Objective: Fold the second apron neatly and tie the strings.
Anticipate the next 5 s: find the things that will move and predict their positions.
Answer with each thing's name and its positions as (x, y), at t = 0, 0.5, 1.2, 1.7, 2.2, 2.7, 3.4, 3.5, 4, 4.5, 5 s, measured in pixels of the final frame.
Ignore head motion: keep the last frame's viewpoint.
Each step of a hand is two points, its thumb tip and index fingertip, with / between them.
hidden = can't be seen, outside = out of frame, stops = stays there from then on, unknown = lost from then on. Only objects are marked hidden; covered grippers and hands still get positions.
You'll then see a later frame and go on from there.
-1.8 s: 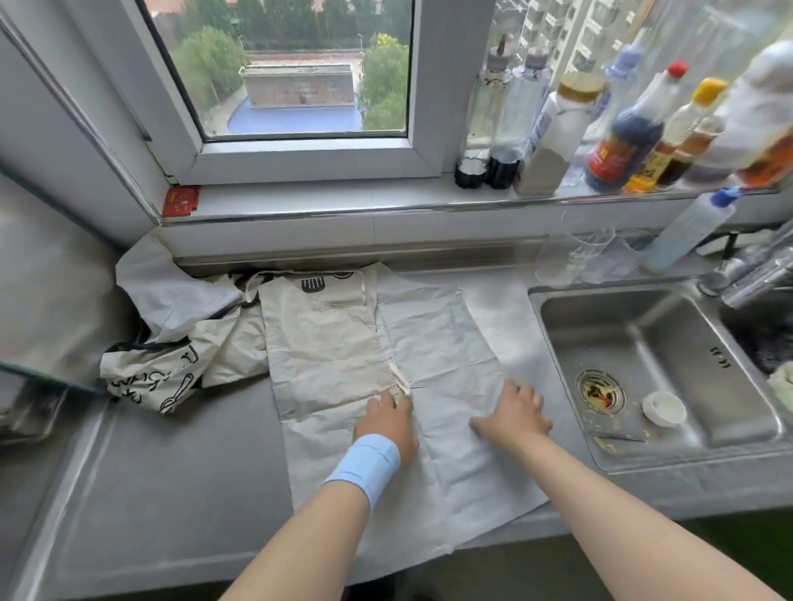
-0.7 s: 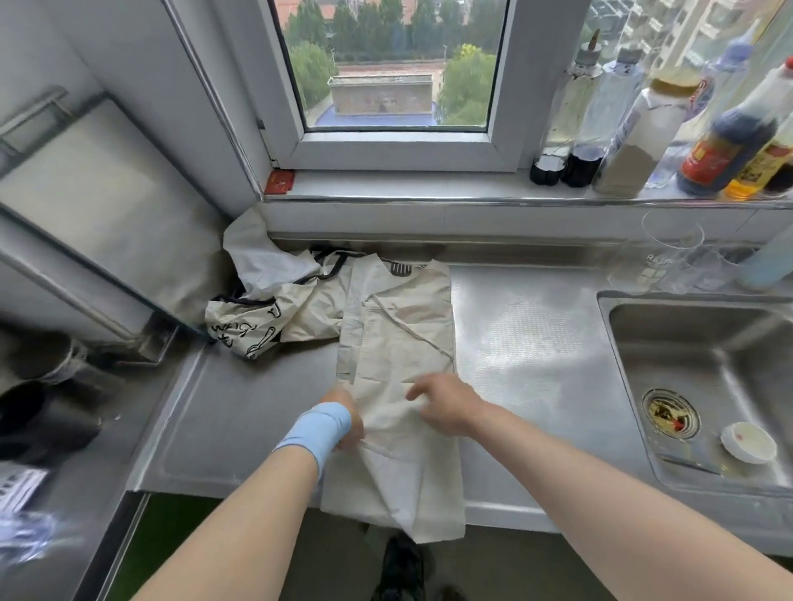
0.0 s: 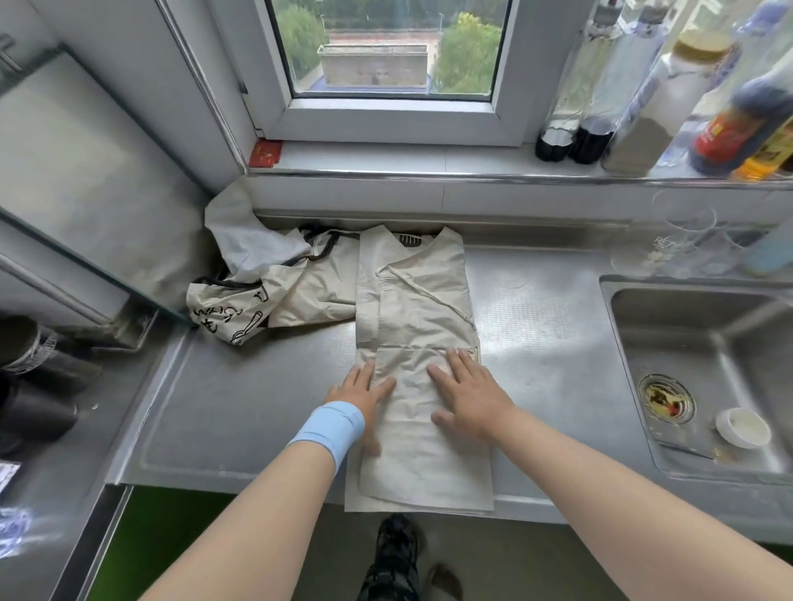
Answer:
beige apron with white strings: (416, 366) (423, 374) (414, 347) (414, 337) (405, 329) (411, 334) (413, 366) (413, 370) (412, 376) (411, 352) (415, 365)
left hand: (378, 449)/(389, 376) (395, 376)/(394, 372) (385, 269)/(376, 276) (336, 227)/(344, 211) (423, 223)/(420, 211) (403, 209)/(405, 202) (384, 350)/(393, 329) (395, 372)/(402, 360) (419, 494)/(413, 427) (397, 445)/(411, 421) (364, 352)/(372, 344)
right hand: (433, 407)/(431, 360) (464, 332)/(464, 321) (386, 260)/(385, 271) (453, 259)/(460, 252) (424, 256)/(424, 252) (435, 271)/(434, 268) (430, 364)/(419, 330) (442, 395)/(424, 363) (465, 528)/(431, 446) (463, 432)/(461, 427) (473, 337)/(469, 345)

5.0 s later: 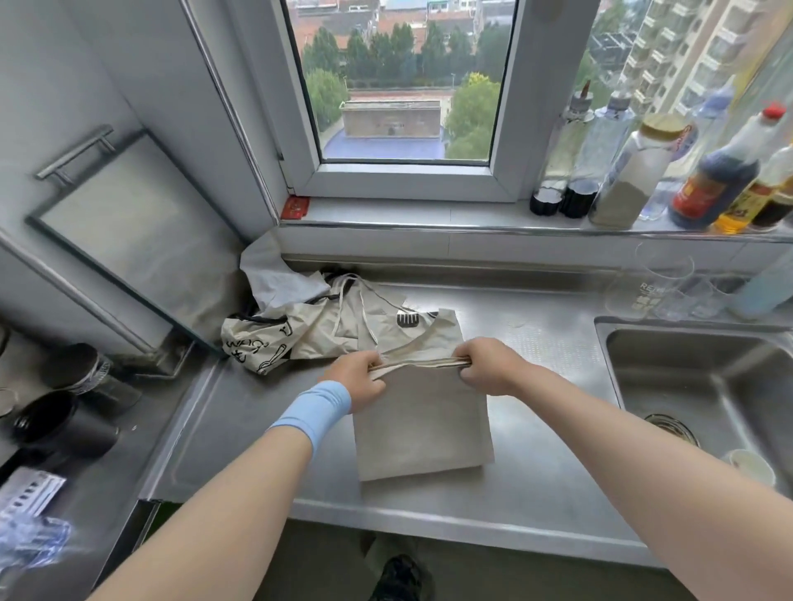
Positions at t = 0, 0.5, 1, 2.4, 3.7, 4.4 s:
beige apron with white strings: (421, 397) (418, 384) (422, 374) (415, 390) (406, 373) (416, 394)
left hand: (377, 383)/(383, 376) (383, 354)/(399, 330) (374, 326)/(377, 318) (380, 356)/(383, 317) (393, 452)/(398, 416) (382, 389)/(372, 393)
right hand: (473, 372)/(469, 379) (452, 338)/(448, 344) (438, 307)/(441, 306) (443, 312)/(442, 317) (432, 429)/(437, 426) (448, 378)/(454, 377)

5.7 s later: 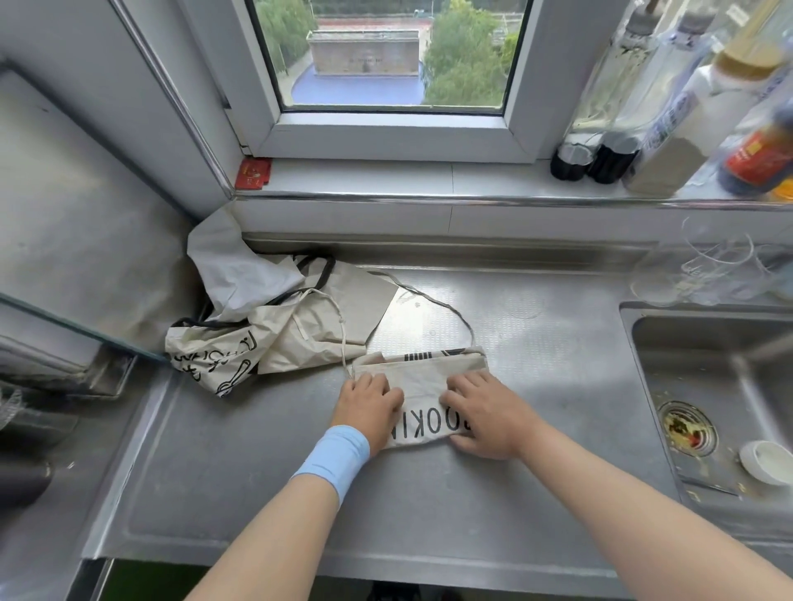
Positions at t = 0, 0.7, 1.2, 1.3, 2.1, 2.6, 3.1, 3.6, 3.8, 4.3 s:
beige apron with white strings: (421, 399) (411, 373) (421, 374) (421, 374) (410, 367) (412, 356) (419, 355) (420, 368) (414, 376) (384, 425)
left hand: (399, 408)/(397, 399) (383, 372)/(367, 363) (411, 383)/(414, 365) (411, 389)/(408, 366) (391, 384)/(383, 369) (381, 351)/(398, 353) (408, 378)/(415, 338) (393, 377)/(404, 371) (386, 390)/(402, 384) (393, 451)/(413, 423)
right hand: (452, 433)/(452, 405) (437, 345)/(455, 340) (434, 370)/(424, 347) (435, 376)/(427, 345) (439, 359)/(446, 359) (445, 346)/(448, 337) (443, 368)/(426, 340) (445, 356)/(440, 355) (450, 370)/(450, 360) (443, 392)/(402, 361)

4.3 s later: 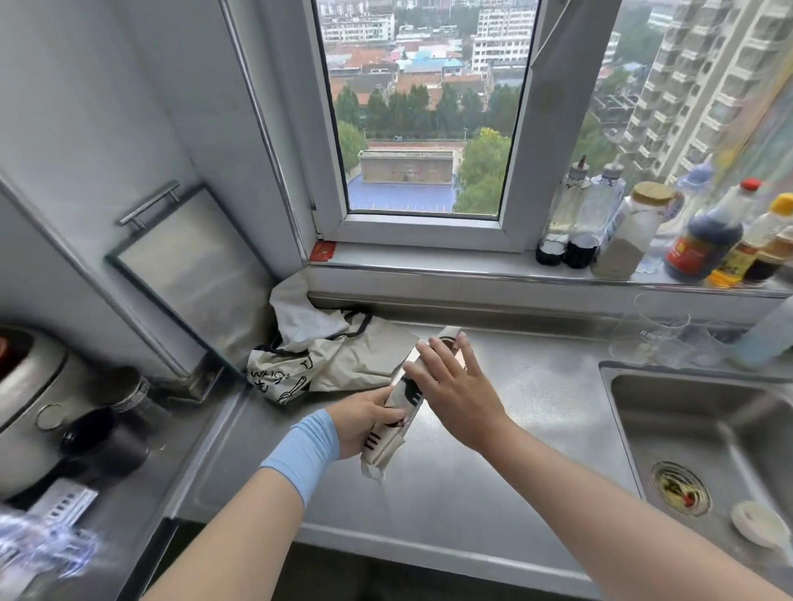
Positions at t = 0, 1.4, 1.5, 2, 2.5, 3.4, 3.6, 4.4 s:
beige apron with white strings: (403, 403) (314, 334) (311, 331) (290, 332) (317, 375) (292, 345) (310, 371) (298, 389)
left hand: (407, 416)/(422, 402) (328, 365)/(338, 342) (325, 361)/(331, 336) (307, 361)/(291, 314) (326, 408)/(321, 382) (284, 308)/(307, 338) (308, 334)/(315, 365) (286, 369)/(298, 367)
right hand: (443, 386)/(417, 364) (298, 321)/(313, 329) (300, 312)/(313, 323) (331, 353)/(334, 363) (312, 335)/(312, 347) (302, 394)/(299, 410) (333, 385)/(331, 393) (301, 357)/(308, 368)

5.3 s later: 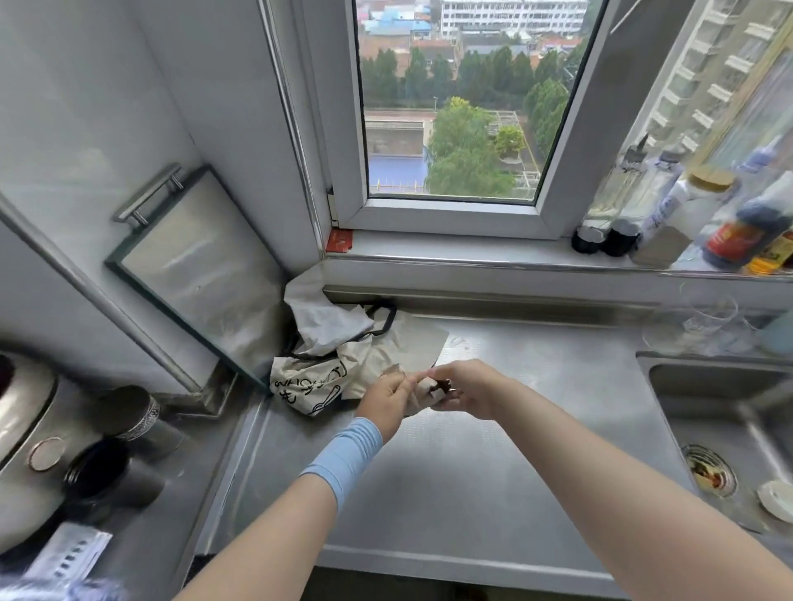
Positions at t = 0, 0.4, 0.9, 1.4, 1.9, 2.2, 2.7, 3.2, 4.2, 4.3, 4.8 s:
beige apron with white strings: (421, 393) (432, 412) (454, 425) (455, 428) (453, 434) (459, 425) (460, 427) (466, 429) (472, 426) (471, 426) (466, 423)
left hand: (416, 378)/(431, 379) (421, 396)/(436, 399) (443, 399)/(445, 422) (452, 414)/(454, 423) (448, 407)/(456, 409) (455, 399)/(463, 405) (448, 402)/(454, 394) (456, 414)/(462, 405) (478, 423)/(466, 408) (478, 421)/(471, 415) (448, 424)/(446, 436)
right hand: (428, 378)/(424, 380) (436, 416)/(433, 395) (459, 411)/(456, 406) (457, 406)/(453, 400) (456, 400)/(456, 408) (454, 395)/(457, 399) (454, 402)/(456, 409) (465, 405)/(462, 404) (476, 412)/(481, 418) (478, 412)/(480, 418) (482, 419)/(479, 420)

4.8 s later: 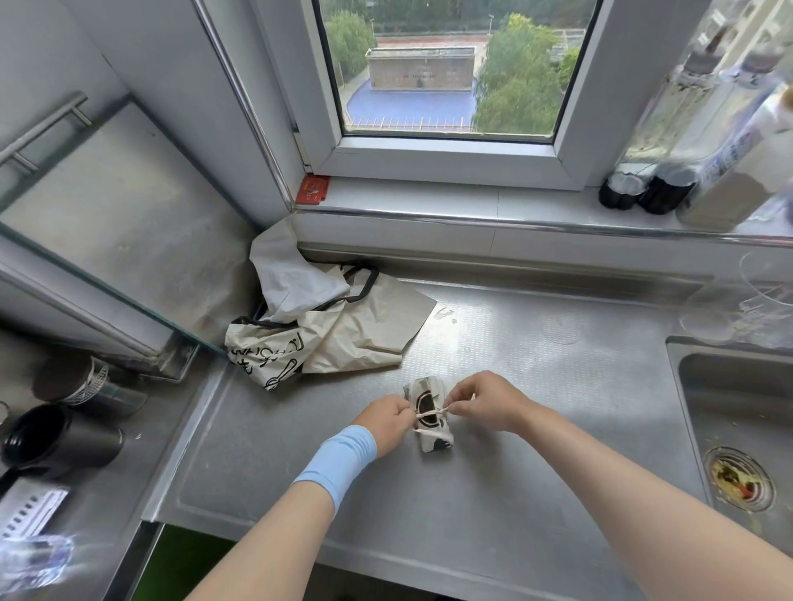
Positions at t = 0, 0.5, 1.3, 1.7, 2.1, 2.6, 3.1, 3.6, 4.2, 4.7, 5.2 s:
beige apron with white strings: (430, 414) (428, 405) (423, 390) (424, 390) (436, 384) (442, 387) (440, 386) (443, 391) (448, 396) (442, 391) (441, 392)
left hand: (410, 413)/(404, 427) (413, 395)/(407, 414) (412, 390)/(400, 400) (410, 389)/(400, 399) (434, 379)/(434, 384) (447, 364)/(449, 370) (445, 364)/(446, 373) (451, 372)/(445, 384) (451, 378)/(452, 378) (439, 380)/(442, 386) (446, 374)/(450, 382)
right hand: (450, 410)/(446, 412) (443, 396)/(445, 403) (443, 388)/(446, 395) (449, 389)/(447, 391) (454, 379)/(437, 370) (451, 362)/(455, 371) (446, 364)/(450, 370) (468, 385)/(466, 394) (453, 389)/(465, 398) (447, 396)/(445, 381) (443, 384)/(440, 380)

